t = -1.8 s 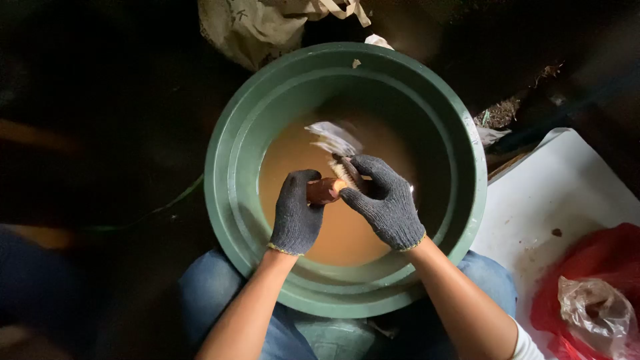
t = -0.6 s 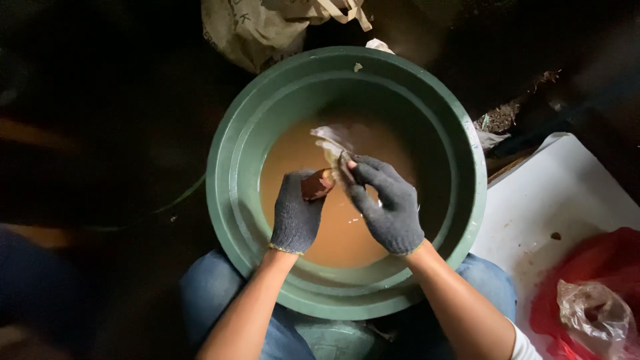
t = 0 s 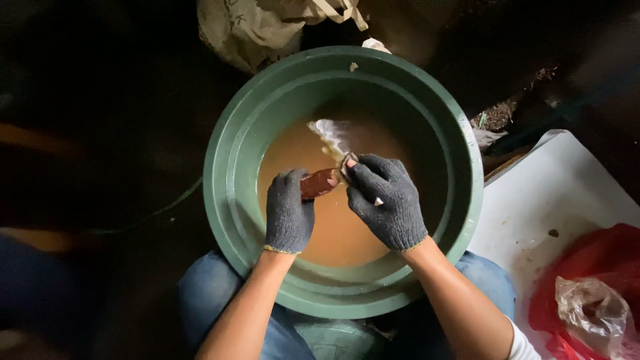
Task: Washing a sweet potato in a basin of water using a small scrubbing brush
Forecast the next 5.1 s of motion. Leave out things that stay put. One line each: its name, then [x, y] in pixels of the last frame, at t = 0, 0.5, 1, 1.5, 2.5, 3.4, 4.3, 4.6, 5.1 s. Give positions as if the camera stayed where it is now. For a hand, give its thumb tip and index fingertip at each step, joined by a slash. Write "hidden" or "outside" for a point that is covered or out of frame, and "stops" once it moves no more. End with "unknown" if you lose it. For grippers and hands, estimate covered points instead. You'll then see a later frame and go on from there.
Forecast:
reddish sweet potato: [314, 184] [316, 183] [318, 185] [327, 184] [328, 187] [333, 184] [329, 176] [321, 174] [322, 173]
small scrubbing brush: [347, 168] [350, 169] [345, 172] [350, 162] [345, 164] [345, 174] [343, 177] [336, 180] [337, 175]
left hand: [312, 189]/[309, 174] [312, 190]/[309, 173] [312, 193]/[311, 178] [327, 191]/[327, 197] [339, 204]/[333, 192] [329, 185]/[334, 173] [320, 181]/[325, 163] [314, 179]/[312, 160] [325, 188]/[321, 169]
right hand: [350, 185]/[346, 160] [350, 190]/[350, 161] [346, 187]/[345, 167] [353, 178]/[349, 149] [348, 180]/[345, 151] [347, 193]/[345, 169] [349, 189]/[346, 167] [341, 192]/[340, 162] [340, 189]/[340, 171]

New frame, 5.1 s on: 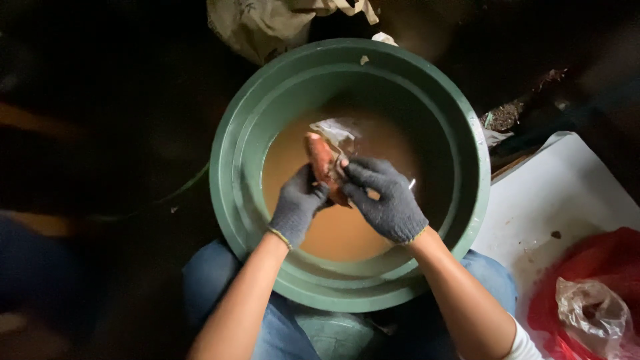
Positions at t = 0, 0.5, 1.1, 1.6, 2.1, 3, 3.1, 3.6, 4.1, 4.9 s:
reddish sweet potato: [325, 169] [303, 165] [305, 165] [283, 160] [300, 160] [298, 160] [299, 160] [300, 159] [296, 162] [297, 164]
left hand: [328, 184]/[324, 165] [325, 180]/[319, 168] [324, 180]/[318, 165] [296, 161]/[291, 160] [315, 161]/[307, 159] [314, 160]/[309, 160] [315, 160]/[310, 160] [314, 168]/[308, 160] [288, 159]/[296, 154] [316, 166]/[304, 161]
right hand: [343, 185]/[343, 167] [338, 190]/[335, 168] [331, 188]/[333, 172] [342, 190]/[346, 174] [350, 208]/[352, 193] [355, 204]/[356, 192] [353, 202]/[354, 192] [355, 201]/[357, 191] [354, 205]/[361, 200] [326, 192]/[332, 164]

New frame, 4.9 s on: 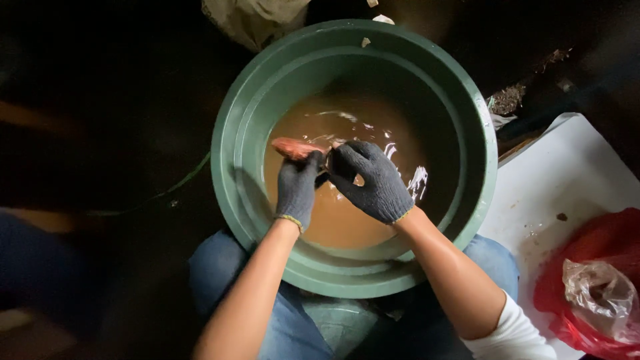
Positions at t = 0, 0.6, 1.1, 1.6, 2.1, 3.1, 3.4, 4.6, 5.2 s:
reddish sweet potato: [300, 151] [298, 147] [313, 154] [315, 152] [303, 146] [324, 159] [315, 150] [341, 170] [305, 147]
small scrubbing brush: [333, 156] [341, 159] [334, 159] [339, 156] [334, 161] [342, 156] [340, 157] [354, 154] [344, 161]
left hand: [319, 151]/[306, 147] [304, 148]/[299, 144] [335, 164]/[331, 153] [325, 161]/[324, 151] [307, 153]/[308, 146] [332, 173]/[333, 165] [318, 159]/[321, 153] [347, 179]/[353, 170] [306, 151]/[309, 144]
right hand: [329, 176]/[334, 147] [343, 177]/[342, 153] [340, 172]/[340, 148] [345, 164]/[345, 148] [334, 176]/[337, 158] [335, 169]/[345, 146] [333, 176]/[341, 152] [347, 166]/[355, 144] [340, 177]/[349, 151]

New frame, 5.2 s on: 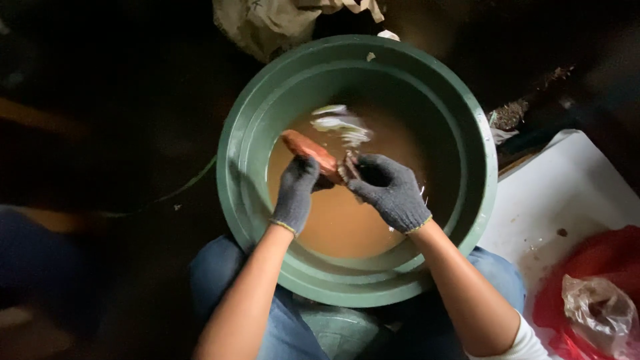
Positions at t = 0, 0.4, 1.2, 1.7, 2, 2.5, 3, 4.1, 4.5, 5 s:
reddish sweet potato: [312, 156] [336, 168] [292, 152] [312, 157] [291, 151] [310, 159] [342, 176] [335, 172] [337, 173] [336, 181]
small scrubbing brush: [351, 172] [364, 167] [349, 178] [368, 168] [354, 179] [361, 174] [363, 174] [360, 181] [360, 181] [356, 169]
left hand: [314, 160]/[316, 154] [334, 171]/[333, 165] [285, 154]/[294, 150] [306, 156]/[314, 156] [285, 150]/[295, 148] [300, 154]/[311, 156] [340, 179]/[346, 170] [330, 176]/[335, 171] [340, 178]/[340, 182] [335, 181]/[331, 182]
right hand: [347, 188]/[357, 162] [357, 178]/[368, 150] [343, 188]/[348, 161] [363, 170]/[367, 146] [346, 184]/[352, 161] [354, 179]/[361, 158] [360, 176]/[362, 158] [357, 178]/[358, 163] [353, 176]/[358, 160] [349, 179]/[360, 154]

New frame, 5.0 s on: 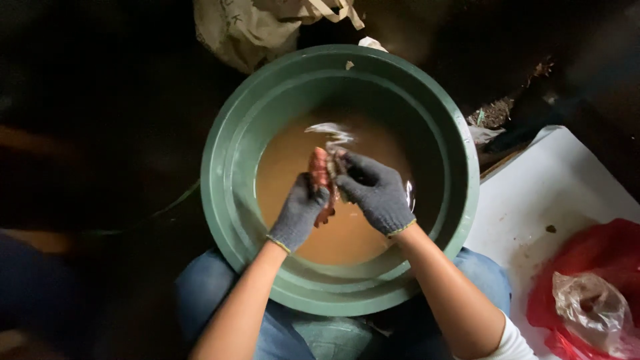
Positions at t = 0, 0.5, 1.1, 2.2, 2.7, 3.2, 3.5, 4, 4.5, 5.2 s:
reddish sweet potato: [321, 184] [325, 184] [324, 185] [311, 176] [315, 190] [308, 191] [313, 197] [311, 200] [314, 206] [315, 208]
small scrubbing brush: [338, 172] [334, 170] [334, 165] [325, 171] [331, 165] hidden hidden hidden hidden hidden
left hand: [320, 185]/[317, 185] [329, 186]/[329, 184] [325, 182]/[323, 178] [307, 170]/[308, 170] [320, 204]/[313, 197] [317, 195]/[310, 195] [312, 209]/[302, 203] [312, 212]/[301, 202] [319, 215]/[307, 206] [324, 213]/[306, 207]
right hand: [332, 183]/[341, 157] [334, 189]/[330, 164] [332, 177]/[329, 157] [326, 186]/[323, 164] [332, 180]/[331, 165] [330, 178]/[329, 167] [333, 180]/[328, 168] [330, 180]/[327, 167] [327, 183]/[326, 173] [327, 185]/[331, 178]

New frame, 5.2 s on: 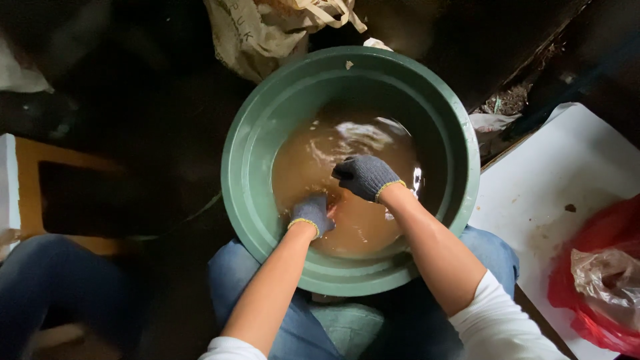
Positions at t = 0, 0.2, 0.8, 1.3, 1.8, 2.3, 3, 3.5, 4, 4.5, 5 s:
reddish sweet potato: [331, 209] [332, 206] [334, 209] [331, 193] [323, 178] [324, 169] [323, 170] [336, 180] [341, 183] [340, 181] [345, 192]
small scrubbing brush: hidden hidden hidden hidden [361, 146] [334, 173] [338, 173] [347, 170] [347, 162] [348, 158] [346, 155]
left hand: [339, 212]/[324, 209] [337, 213]/[323, 208] [329, 220]/[325, 216] [333, 207]/[324, 202] [327, 179]/[321, 171] [328, 183]/[321, 164] [330, 176]/[323, 162] [336, 186]/[335, 177] [342, 191]/[342, 175] [340, 185]/[342, 177] [340, 187]/[347, 179]
right hand: [338, 183]/[341, 177] [341, 184]/[340, 176] [358, 186]/[358, 169] [360, 188]/[360, 176] [355, 156]/[363, 134] [332, 186]/[334, 159] [333, 183]/[339, 157] [343, 177]/[349, 155] [341, 171]/[351, 150] [343, 172]/[352, 149] [347, 169]/[347, 143]

